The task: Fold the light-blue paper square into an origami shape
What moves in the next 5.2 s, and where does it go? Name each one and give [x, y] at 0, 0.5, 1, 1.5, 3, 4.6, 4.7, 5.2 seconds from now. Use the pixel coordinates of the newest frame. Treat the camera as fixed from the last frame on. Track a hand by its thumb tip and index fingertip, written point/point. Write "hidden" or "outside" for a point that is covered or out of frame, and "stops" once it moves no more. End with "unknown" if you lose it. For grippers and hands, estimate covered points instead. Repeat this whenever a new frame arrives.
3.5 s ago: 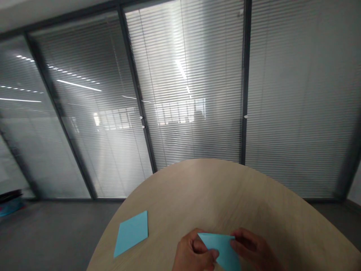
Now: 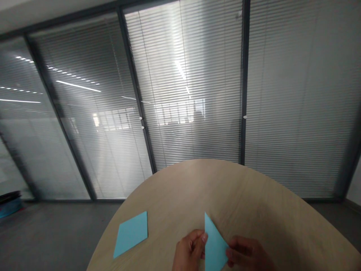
light-blue paper square: [214, 245] [216, 248] [217, 251] [218, 251] [211, 248] [218, 248] [220, 252] [220, 253]

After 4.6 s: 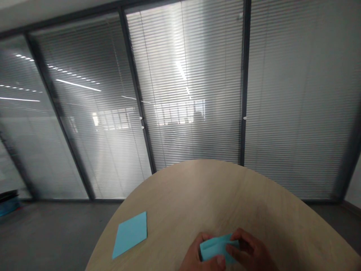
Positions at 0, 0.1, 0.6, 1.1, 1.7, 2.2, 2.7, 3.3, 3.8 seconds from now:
light-blue paper square: [218, 249] [219, 253] [220, 254] [220, 254] [221, 253] [221, 254] [220, 257] [217, 249] [217, 251]
left hand: [219, 253]/[217, 247] [224, 258]/[215, 249] [220, 251]/[215, 241] [220, 249]/[219, 243] [220, 251]/[219, 244] [219, 251]/[219, 243] outside/[216, 239] [216, 243]/[206, 253] [209, 233]/[205, 251]
right hand: [226, 246]/[232, 248] [226, 246]/[229, 243] [226, 247]/[225, 244] [226, 247]/[227, 244] [226, 246]/[227, 246] [226, 246]/[227, 246] [225, 251]/[227, 257] [223, 254]/[228, 260] [223, 255]/[230, 259]

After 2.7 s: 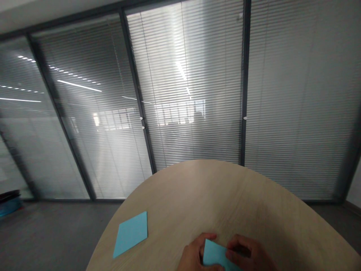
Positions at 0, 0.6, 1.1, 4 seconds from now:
light-blue paper square: [220, 257] [218, 249] [218, 251] [220, 245]
left hand: outside/[217, 239] [217, 243]/[206, 253] [209, 233]/[205, 251] [214, 241]/[213, 257]

